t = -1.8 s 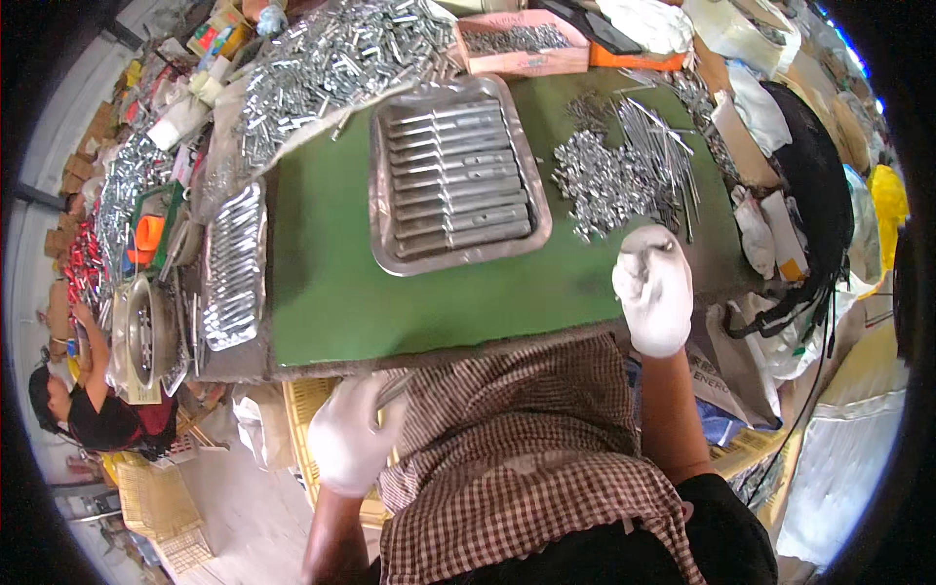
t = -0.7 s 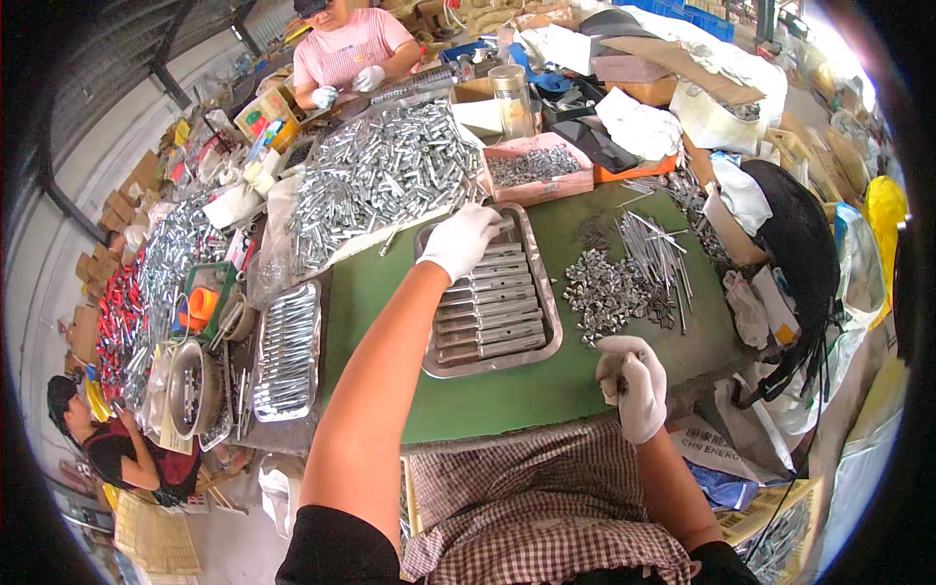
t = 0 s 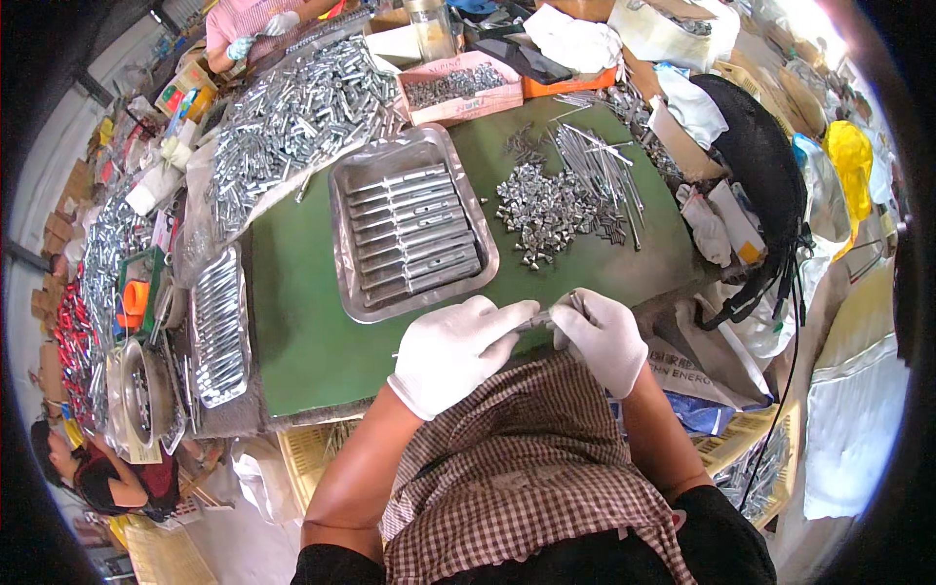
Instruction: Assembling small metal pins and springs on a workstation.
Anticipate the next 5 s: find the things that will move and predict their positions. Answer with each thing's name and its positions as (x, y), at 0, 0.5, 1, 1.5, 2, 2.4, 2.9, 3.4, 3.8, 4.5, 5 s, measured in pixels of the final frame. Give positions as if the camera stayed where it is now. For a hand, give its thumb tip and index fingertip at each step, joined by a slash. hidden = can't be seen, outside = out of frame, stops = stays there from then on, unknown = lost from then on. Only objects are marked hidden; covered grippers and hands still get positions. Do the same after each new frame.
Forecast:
slim metal hand tool: (579, 306) (579, 256) (570, 314) (579, 258) (589, 286) (579, 315) (578, 304) (593, 278) (595, 271) hidden hidden
silver tube and rod assembly: (471, 336) (486, 341) (486, 343) (489, 343) (490, 342) (488, 346) (487, 347) (486, 345) (487, 334) hidden hidden
left hand: (504, 336)/(528, 311) (518, 331)/(532, 310) (521, 329)/(528, 310) (522, 329)/(529, 312) (524, 330)/(531, 311) (526, 333)/(534, 309) (522, 336)/(540, 302) (524, 332)/(538, 308) (532, 322)/(524, 320) (444, 303)/(439, 279) (459, 271)/(447, 251)
right hand: (554, 310)/(554, 328) (567, 262)/(568, 242) (557, 318)/(556, 305) (562, 265)/(564, 251) (569, 289)/(565, 282) (564, 320)/(562, 310) (564, 312)/(566, 298) (611, 242)/(588, 286) (618, 239)/(584, 285) (577, 252)/(551, 250) (567, 257)/(544, 253)

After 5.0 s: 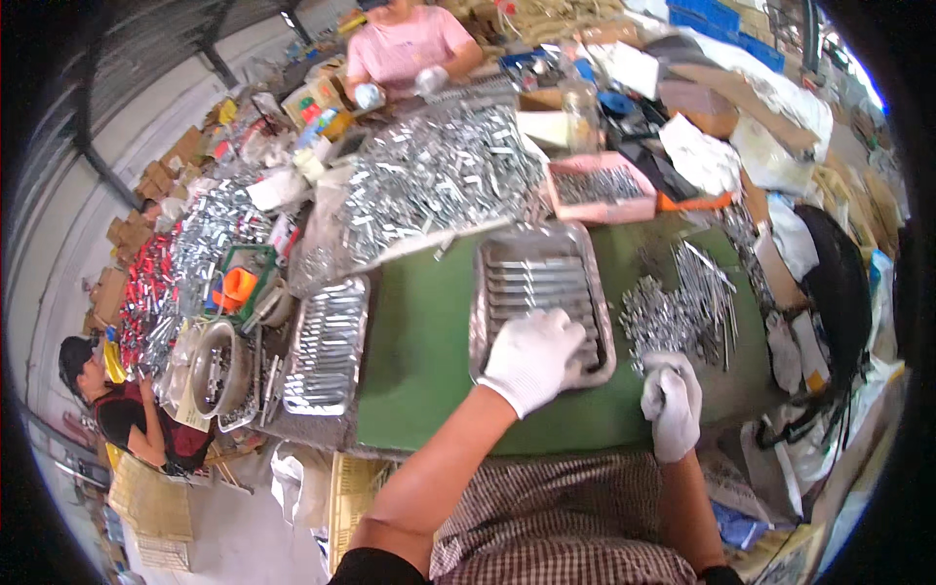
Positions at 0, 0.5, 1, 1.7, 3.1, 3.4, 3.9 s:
slim metal hand tool: hidden (668, 374) (674, 402) (661, 411) (658, 404) (650, 373) (655, 417)
silver tube and rod assembly: (544, 358) (541, 366) (536, 343) (572, 418) (571, 435) stops
left hand: (572, 363)/(566, 343) (570, 366)/(565, 353) (565, 349)/(560, 336) (599, 427)/(615, 402) (603, 428)/(611, 414) stops
right hand: (667, 369)/(648, 361) (660, 370)/(640, 359) (689, 371)/(667, 353) (635, 412)/(630, 415) (640, 406)/(640, 394) (648, 377)/(643, 366) (640, 419)/(644, 410)

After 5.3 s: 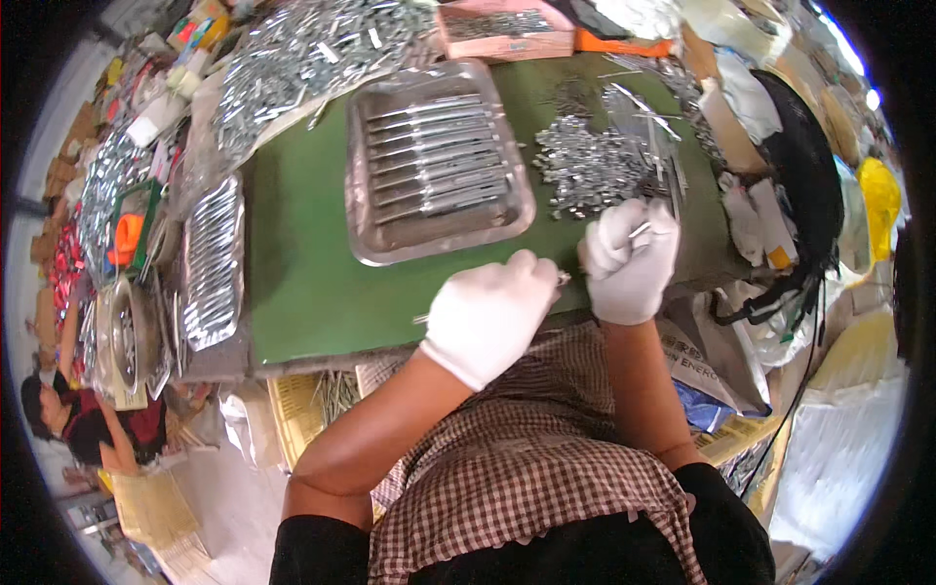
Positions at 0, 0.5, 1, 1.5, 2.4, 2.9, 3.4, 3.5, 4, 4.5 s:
slim metal hand tool: (638, 231) (628, 238) (606, 256) (615, 285) (617, 265) (612, 222) (614, 274) (604, 271) (625, 209) (602, 275)
silver tube and rod assembly: (442, 205) (442, 205) (456, 196) (510, 248) (501, 276) (511, 292) stops
left hand: (537, 291)/(530, 286) (320, 413)/(314, 403) (488, 199)/(478, 187) (544, 264)/(557, 229) (540, 278)/(560, 259) (542, 282)/(558, 267) (546, 284)/(558, 268) stops
right hand: (663, 199)/(635, 253) (640, 189)/(616, 216) (624, 207)/(588, 189) (618, 229)/(579, 226) (587, 273)/(586, 258) (601, 220)/(608, 215) (597, 276)/(597, 264) (589, 273)/(590, 262) (607, 211)/(623, 208) (590, 277)/(595, 268)

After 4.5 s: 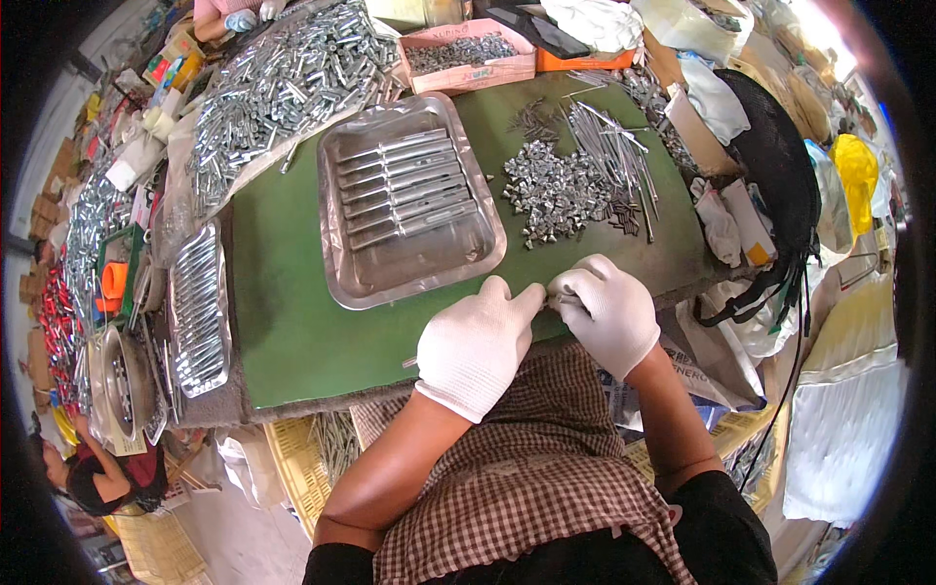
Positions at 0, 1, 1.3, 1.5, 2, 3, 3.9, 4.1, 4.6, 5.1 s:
slim metal hand tool: (570, 300) (600, 283) (609, 257) (608, 259) (564, 279) (592, 285) (597, 279) (576, 305) (611, 230) (599, 238)
silver tube and rod assembly: (414, 227) (414, 227) (414, 227) (414, 227) (411, 221) (475, 316) (487, 329) stops
left hand: (520, 317)/(529, 295) (529, 316)/(524, 308) (511, 329)/(497, 321) (355, 447)/(339, 435) (443, 231)/(437, 212) (510, 318)/(530, 289) (525, 318)/(535, 299) stops
right hand: (559, 303)/(562, 294) (598, 246)/(582, 300) (642, 228)/(607, 282) (634, 231)/(597, 272) (571, 246)/(541, 230) (565, 290)/(555, 294) (570, 285)/(577, 275) (561, 303)/(564, 294) (593, 233)/(596, 223) (585, 242)/(587, 229)

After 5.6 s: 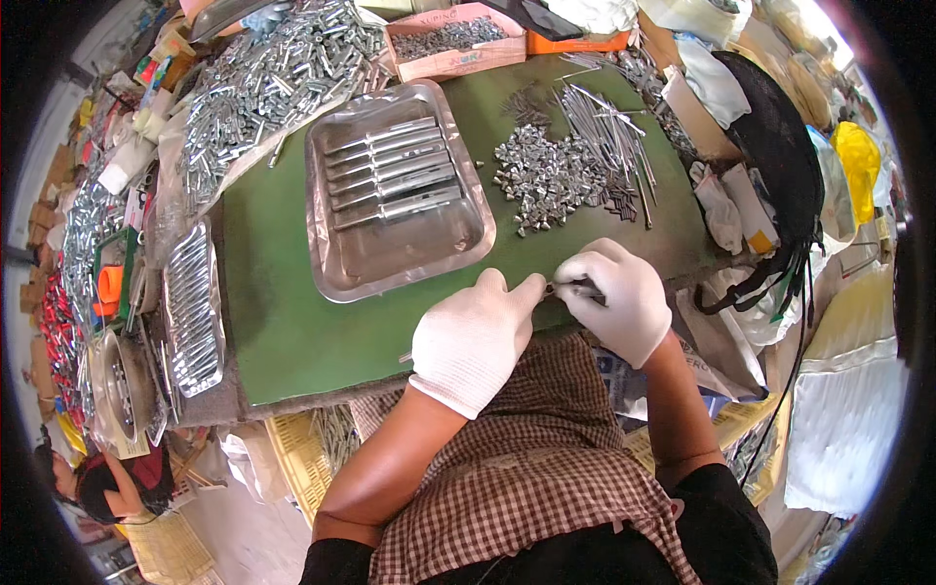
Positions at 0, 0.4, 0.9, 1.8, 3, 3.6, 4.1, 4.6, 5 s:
slim metal hand tool: (588, 291) (580, 289) (608, 238) (604, 237) (584, 295) (582, 271) (576, 194) (573, 288) (587, 210)
silver tube and rod assembly: (398, 209) (398, 209) (398, 209) (398, 209) (467, 276) (472, 316) (479, 323) stops
left hand: (519, 310)/(530, 288) (525, 309)/(536, 283) (524, 308)/(537, 283) (331, 479)/(329, 478) (517, 294)/(512, 259) (509, 312)/(527, 288) stops
right hand: (566, 291)/(568, 280) (565, 296)/(567, 283) (635, 205)/(604, 260) (631, 192)/(604, 237) (575, 243)/(537, 241) (559, 275)/(562, 289) (567, 190)/(573, 179) (555, 293)/(558, 278) (569, 213)/(586, 208)

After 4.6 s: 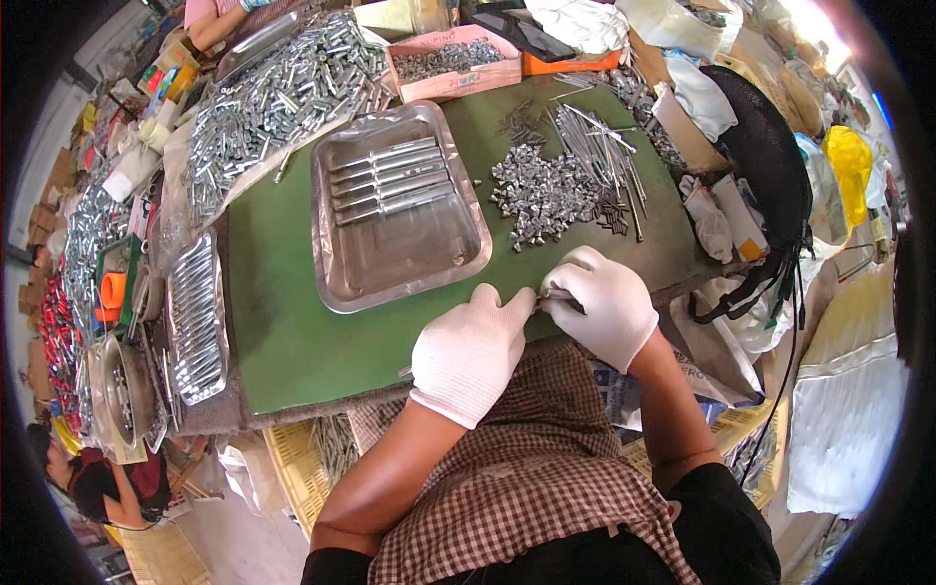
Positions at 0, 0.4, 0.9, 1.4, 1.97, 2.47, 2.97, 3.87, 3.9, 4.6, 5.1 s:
slim metal hand tool: (567, 300) (580, 225) (575, 297) (568, 294) (575, 282) (605, 253) (557, 269) (570, 272) (566, 276) (575, 281) (571, 202)
silver tube and rod assembly: (477, 335) (478, 332) (476, 334) (473, 336) (472, 338) (375, 411) hidden hidden hidden hidden hidden
silver tube and rod assembly: (395, 206) (395, 206) (395, 206) (395, 206) (395, 206) (395, 206) (395, 206) (460, 304) (461, 306) (466, 322) (487, 330)
left hand: (510, 322)/(521, 299) (510, 321)/(520, 302) (511, 322)/(521, 299) (511, 323)/(526, 295) (517, 323)/(520, 304) (405, 396)/(391, 388) (364, 304)/(366, 282) (496, 313)/(506, 274) (496, 314)/(506, 273) (499, 313)/(518, 289) (518, 320)/(529, 301)
right hand: (550, 305)/(553, 290) (563, 228)/(579, 223) (552, 303)/(556, 294) (550, 302)/(552, 281) (581, 247)/(568, 296) (627, 222)/(590, 264) (564, 231)/(537, 228) (558, 272)/(535, 286) (551, 274)/(534, 293) (550, 296)/(548, 282) (563, 203)/(573, 196)

